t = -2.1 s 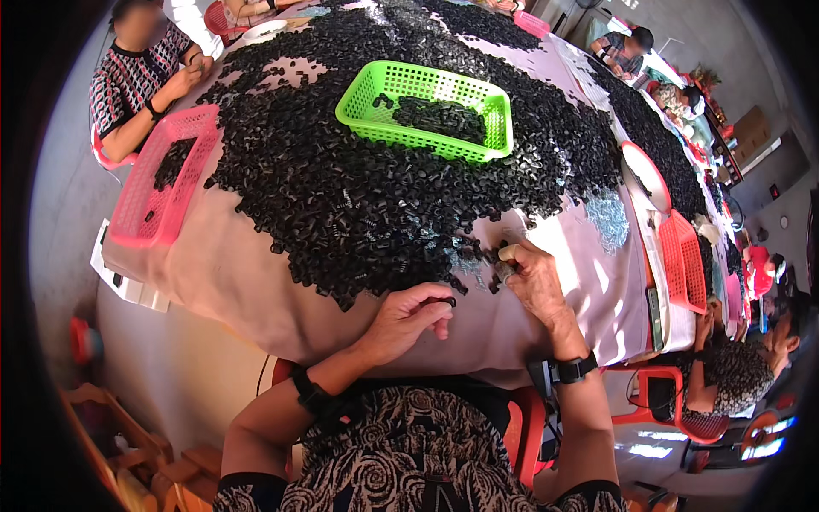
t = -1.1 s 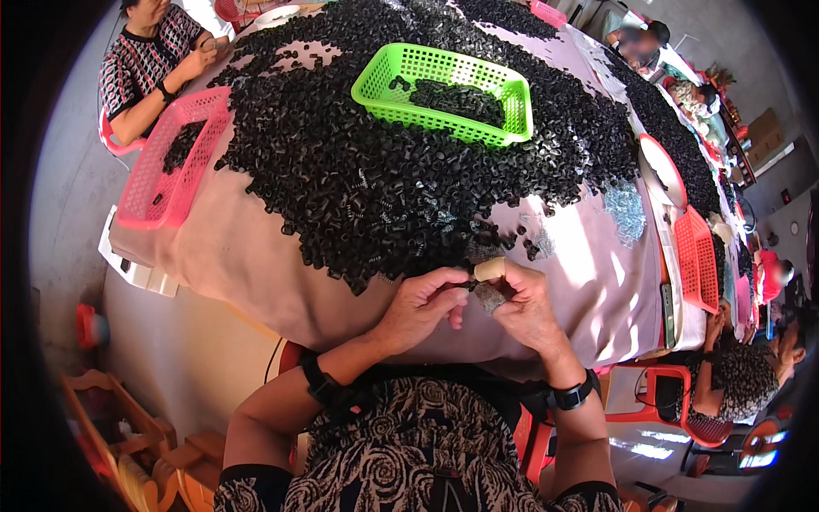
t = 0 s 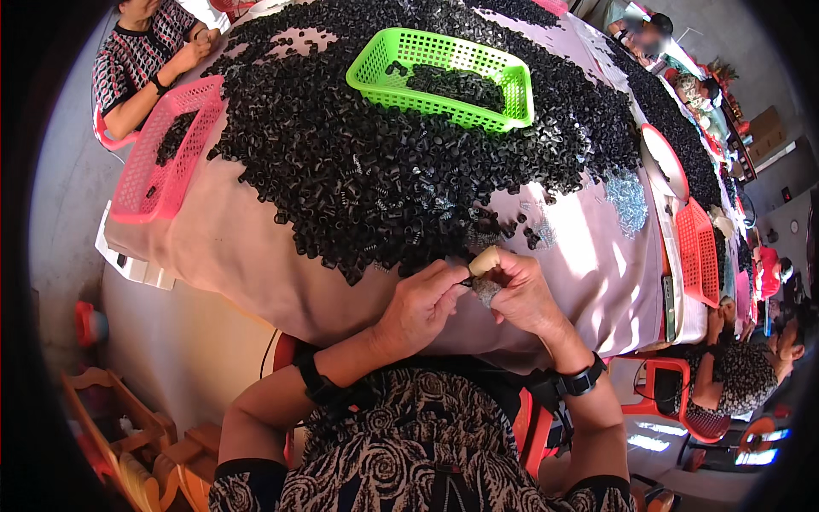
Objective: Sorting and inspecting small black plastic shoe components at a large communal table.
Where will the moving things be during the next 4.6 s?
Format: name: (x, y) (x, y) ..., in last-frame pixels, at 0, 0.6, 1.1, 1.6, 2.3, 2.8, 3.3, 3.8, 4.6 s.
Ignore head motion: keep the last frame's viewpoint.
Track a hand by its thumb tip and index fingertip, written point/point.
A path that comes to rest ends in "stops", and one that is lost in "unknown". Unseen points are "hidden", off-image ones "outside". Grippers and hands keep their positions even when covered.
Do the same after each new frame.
small black plastic buckle: hidden hidden hidden hidden hidden hidden hidden (491, 260) (452, 268)
right hand: (476, 289)/(477, 281) (482, 291)/(479, 279) (475, 287)/(474, 287) (473, 281)/(457, 297) (549, 104)/(531, 143) (573, 205)/(567, 247) (521, 239)/(511, 225) (495, 267)/(493, 259) (522, 244)/(518, 227)

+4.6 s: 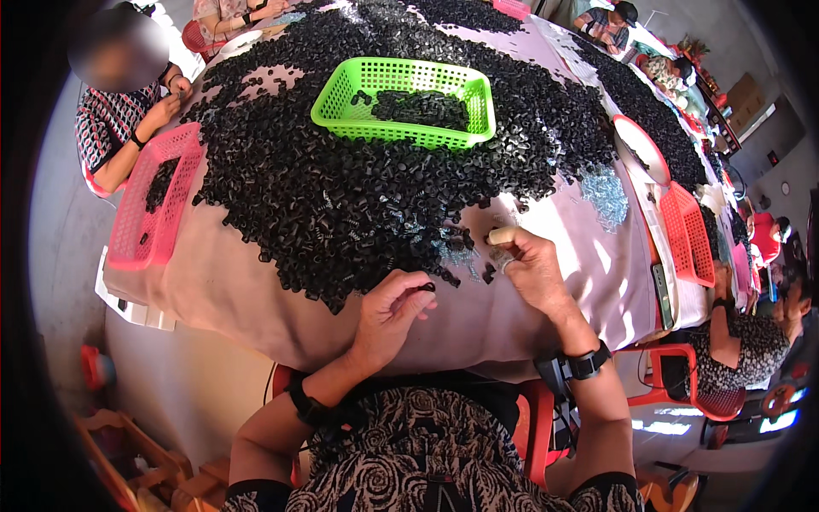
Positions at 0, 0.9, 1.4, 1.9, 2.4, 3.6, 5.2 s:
small black plastic buckle: (427, 288) (434, 289) (428, 287) (412, 282) (418, 282) (422, 284) (440, 297)
left hand: (427, 298)/(433, 284) (430, 299)/(436, 283) (426, 297)/(431, 283) (413, 289)/(417, 277) (415, 291)/(419, 277) (419, 293)/(423, 281) (437, 305)/(443, 294)
right hand: (497, 256)/(490, 240) (448, 281)/(444, 273) (451, 293)/(438, 276) (430, 317)/(428, 279) outside (489, 336)/(482, 322) (478, 296)/(478, 286)

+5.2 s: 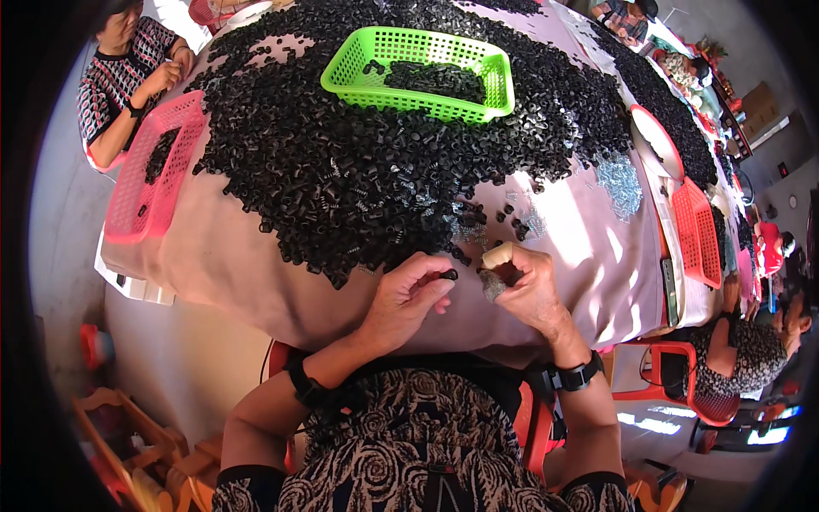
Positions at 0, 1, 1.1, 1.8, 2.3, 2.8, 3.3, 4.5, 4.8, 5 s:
small black plastic buckle: (450, 274) (452, 273) (451, 273) (449, 276) (456, 284) (458, 295) (458, 287) hidden hidden hidden
left hand: (447, 283)/(453, 272) (448, 284)/(455, 270) (449, 285)/(456, 272) (443, 285)/(452, 270) (448, 292)/(460, 278) (453, 302)/(463, 293) (451, 293)/(459, 281) (438, 289)/(443, 246) (435, 279)/(443, 262) (437, 284)/(445, 269)
right hand: (489, 276)/(490, 266) (468, 276)/(465, 262) (468, 277)/(465, 263) (463, 284)/(461, 270) (467, 290)/(469, 279) (477, 305)/(479, 293) (472, 294)/(473, 287) (482, 250)/(484, 279) (524, 49)/(508, 100) (538, 131)/(537, 144)

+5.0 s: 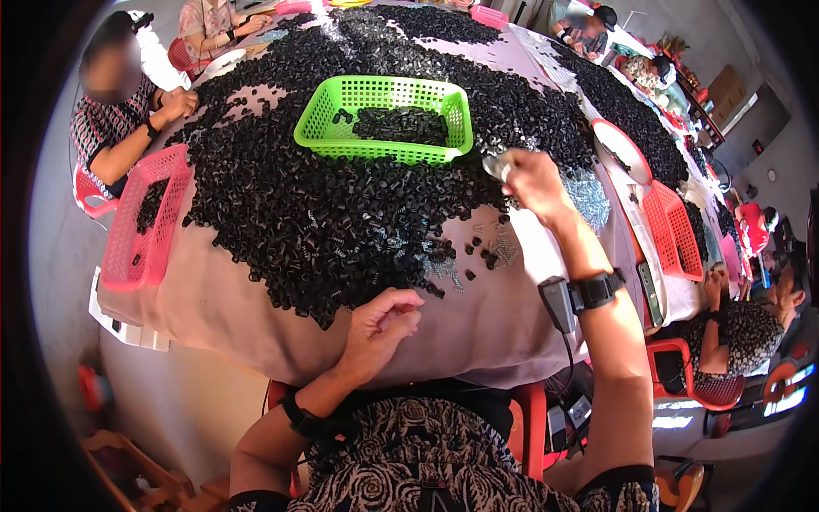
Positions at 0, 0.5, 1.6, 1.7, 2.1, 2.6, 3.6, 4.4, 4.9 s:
small black plastic buckle: hidden hidden (419, 301) (418, 302) (408, 296) (414, 301) (424, 305) (429, 315) (429, 314)
left hand: (414, 318)/(420, 304) (415, 319)/(421, 308) (416, 312)/(421, 294) (415, 313)/(419, 295) (407, 303)/(412, 292) (410, 308)/(416, 296) (421, 313)/(427, 299) (427, 324)/(434, 310) (425, 323)/(432, 307)
right hand: (494, 166)/(496, 178) (507, 225)/(504, 218) (424, 314)/(425, 300) (424, 315)/(425, 302) (499, 269)/(497, 260) (512, 271)/(508, 258) (464, 311)/(450, 273) (451, 315)/(437, 280) (446, 315)/(438, 286)

